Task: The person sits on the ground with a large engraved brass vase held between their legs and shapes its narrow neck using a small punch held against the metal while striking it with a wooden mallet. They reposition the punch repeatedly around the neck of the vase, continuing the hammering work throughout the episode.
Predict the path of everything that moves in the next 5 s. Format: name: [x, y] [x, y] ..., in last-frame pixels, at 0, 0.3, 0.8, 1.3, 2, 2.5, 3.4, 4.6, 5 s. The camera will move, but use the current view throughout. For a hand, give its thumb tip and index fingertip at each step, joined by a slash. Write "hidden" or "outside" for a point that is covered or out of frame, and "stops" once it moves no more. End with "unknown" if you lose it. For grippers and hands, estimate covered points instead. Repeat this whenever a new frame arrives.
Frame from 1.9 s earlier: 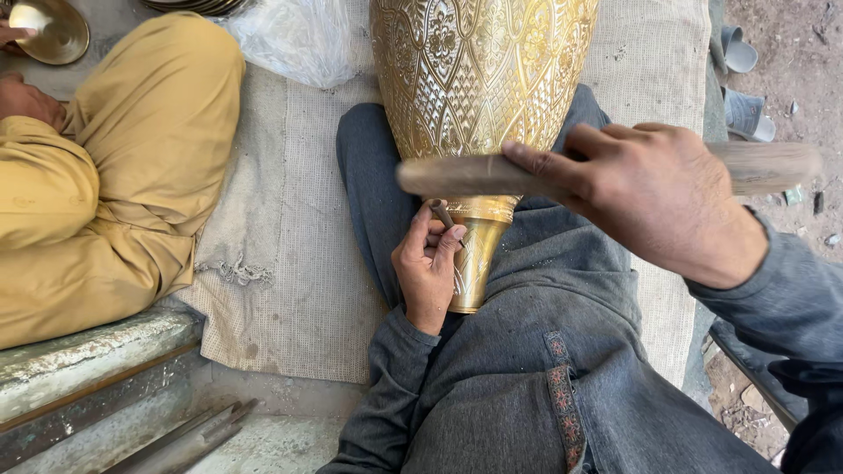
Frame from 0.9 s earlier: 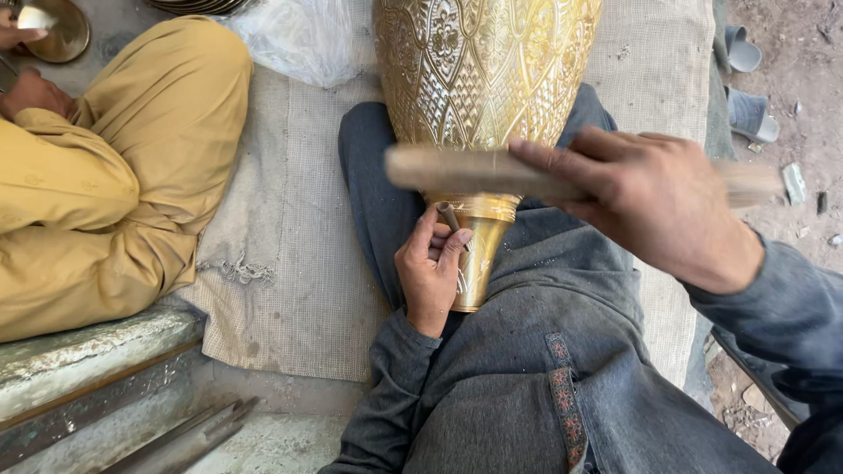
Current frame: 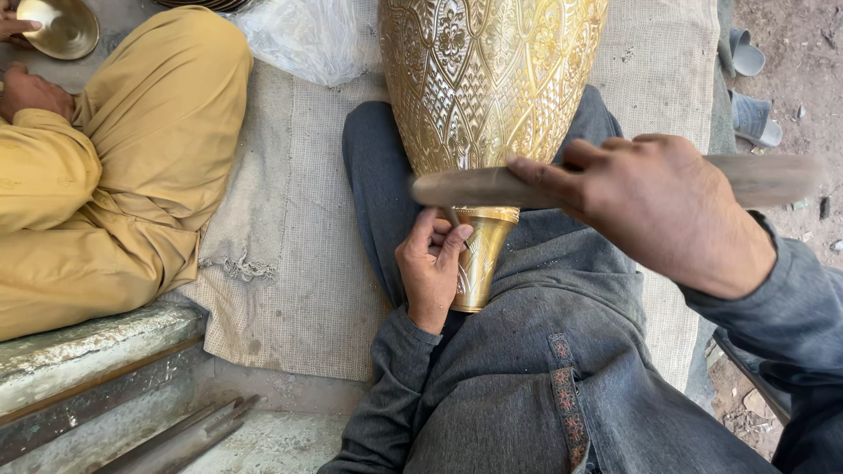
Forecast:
wooden mallet stick: [613, 184] [613, 182] [592, 180] [580, 169] [605, 185] [609, 186] [554, 159] [548, 159] [607, 177]
right hand: [551, 192]/[516, 149] [551, 210]/[511, 154] [558, 211]/[523, 152] [552, 199]/[518, 142] [550, 198]/[508, 157] [559, 216]/[515, 167] [547, 202]/[507, 148] [556, 215]/[520, 160] [555, 213]/[521, 156]

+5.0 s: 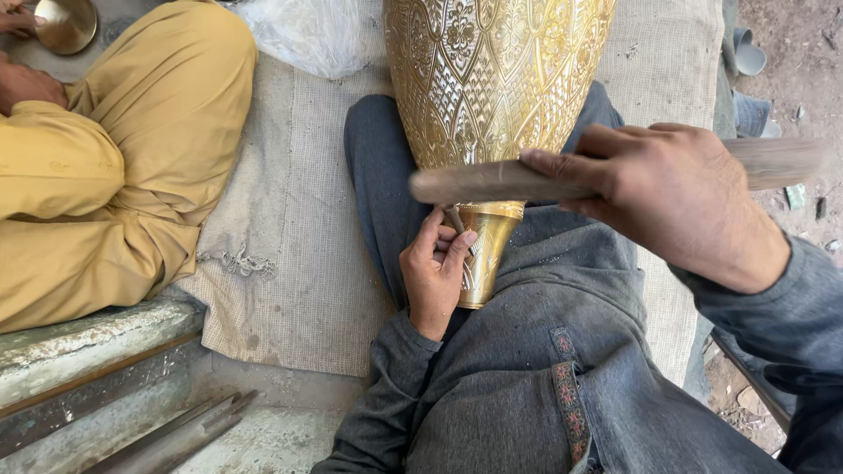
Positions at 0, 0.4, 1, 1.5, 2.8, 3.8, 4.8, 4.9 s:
wooden mallet stick: [613, 174] [577, 155] [597, 178] [607, 183] [603, 169] [595, 166] [596, 156] [570, 154]
right hand: [560, 210]/[526, 152] [555, 197]/[529, 124] [552, 205]/[515, 152] [557, 210]/[519, 159] [541, 202]/[511, 147] [551, 199]/[513, 139] [547, 194]/[511, 137] [542, 192]/[510, 129]

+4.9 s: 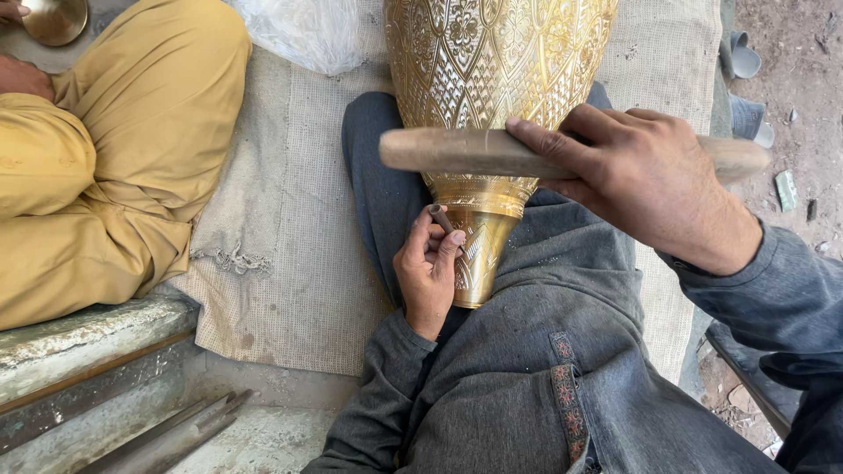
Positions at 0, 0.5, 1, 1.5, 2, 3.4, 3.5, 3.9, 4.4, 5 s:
wooden mallet stick: [570, 154] [581, 158] [598, 158] [586, 165] [573, 157] [603, 174] [599, 167] [587, 180] [552, 214] [614, 214]
small metal punch: [445, 224] [449, 222] [450, 226] [450, 226] [443, 222] [450, 232] [446, 229] [450, 228] [436, 236] [448, 247]
left hand: [459, 233]/[439, 202] [463, 231]/[442, 201] [463, 234]/[442, 206] [465, 236]/[446, 207] [459, 234]/[442, 203] [465, 240]/[448, 229] [461, 238]/[445, 222] [464, 240]/[443, 212] [451, 241]/[432, 221] [462, 250]/[443, 223]
right hand: [542, 192]/[511, 128] [542, 195]/[507, 130] [555, 205]/[513, 141] [554, 214]/[515, 157] [544, 200]/[513, 123] [558, 212]/[513, 151] [560, 215]/[515, 146] [567, 227]/[523, 159] [541, 261]/[553, 229] [570, 231]/[539, 176]

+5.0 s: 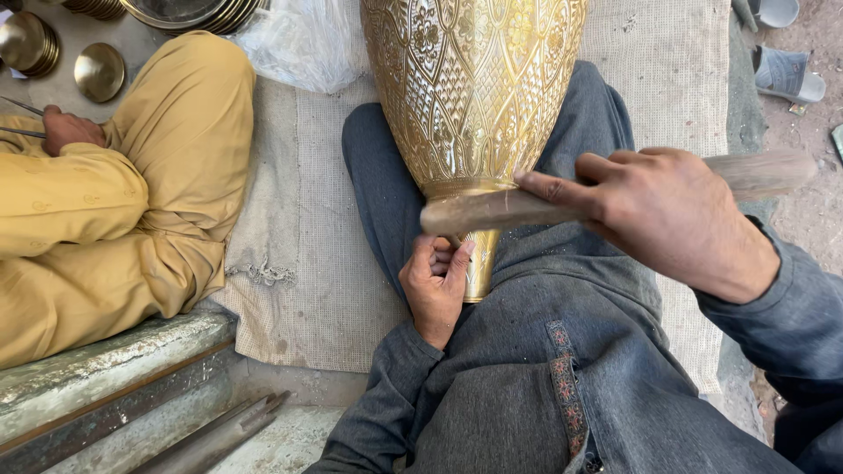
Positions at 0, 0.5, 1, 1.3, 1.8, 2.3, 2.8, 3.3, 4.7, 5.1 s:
wooden mallet stick: [613, 195] [596, 225] [616, 225] [620, 225] [604, 187] [586, 191] [568, 168] [608, 202] [615, 201] [573, 195]
small metal punch: [456, 244] [490, 229] [514, 239] [514, 241] [488, 227] [449, 226] [472, 232] [460, 238] stops
left hand: [470, 246]/[448, 221] [496, 246]/[491, 207] [506, 259]/[524, 223] [507, 260]/[524, 226] [495, 244]/[490, 206] [467, 235]/[451, 211] [484, 244]/[473, 208] [477, 246]/[456, 225] [474, 249]/[452, 225] [479, 247]/[457, 220]
right hand: [571, 216]/[530, 166] [596, 255]/[593, 184] [615, 267]/[635, 212] [616, 270]/[635, 210] [591, 252]/[595, 186] [598, 248]/[596, 163] [587, 229]/[574, 153] [579, 231]/[536, 170] [582, 223]/[550, 154] [577, 236]/[536, 168]

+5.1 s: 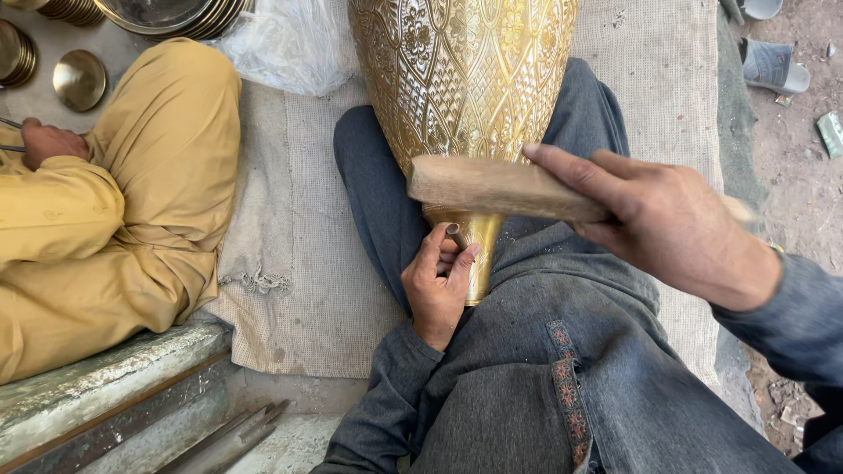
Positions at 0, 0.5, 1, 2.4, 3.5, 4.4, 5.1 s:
wooden mallet stick: [569, 194] [613, 164] [642, 204] [590, 226] [603, 248] [618, 200] [668, 242]
small metal punch: [460, 241] [467, 228] [410, 221] [502, 232] [515, 238] [484, 233] [513, 257]
left hand: [476, 247]/[453, 221] [479, 240]/[462, 205] [426, 223]/[406, 199] [503, 253]/[508, 211] [506, 259]/[526, 224] [491, 253]/[489, 212] [502, 268]/[527, 240]
right hand: [574, 234]/[531, 168] [613, 231]/[629, 139] [590, 247]/[596, 224] [613, 273]/[611, 212] [624, 288]/[634, 228] [604, 264]/[614, 195] [626, 281]/[643, 240]

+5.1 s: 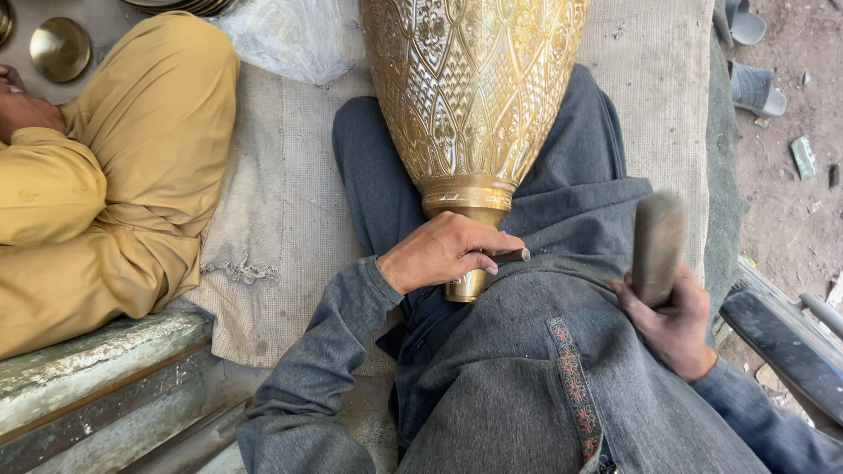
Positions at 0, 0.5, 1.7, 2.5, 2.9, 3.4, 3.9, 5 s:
wooden mallet stick: [656, 250] [630, 250] [597, 193] [575, 167] [623, 181] [601, 166] [613, 181] [624, 228]
small metal punch: [508, 257] [504, 246] [456, 226] [436, 239] [445, 240] [438, 234] [448, 229] [471, 227]
left hand: [496, 268]/[523, 241] [489, 255]/[523, 233] [471, 239]/[454, 207] [455, 241]/[429, 222] [460, 243]/[434, 218] [457, 238]/[434, 218] [464, 235]/[442, 209] [481, 240]/[471, 204]
right hand: [613, 286]/[632, 246] [606, 281]/[636, 229] [589, 217]/[554, 159] [550, 199]/[493, 142] [566, 200]/[500, 161] [582, 207]/[550, 128] [566, 212]/[522, 155] [604, 262]/[590, 198]

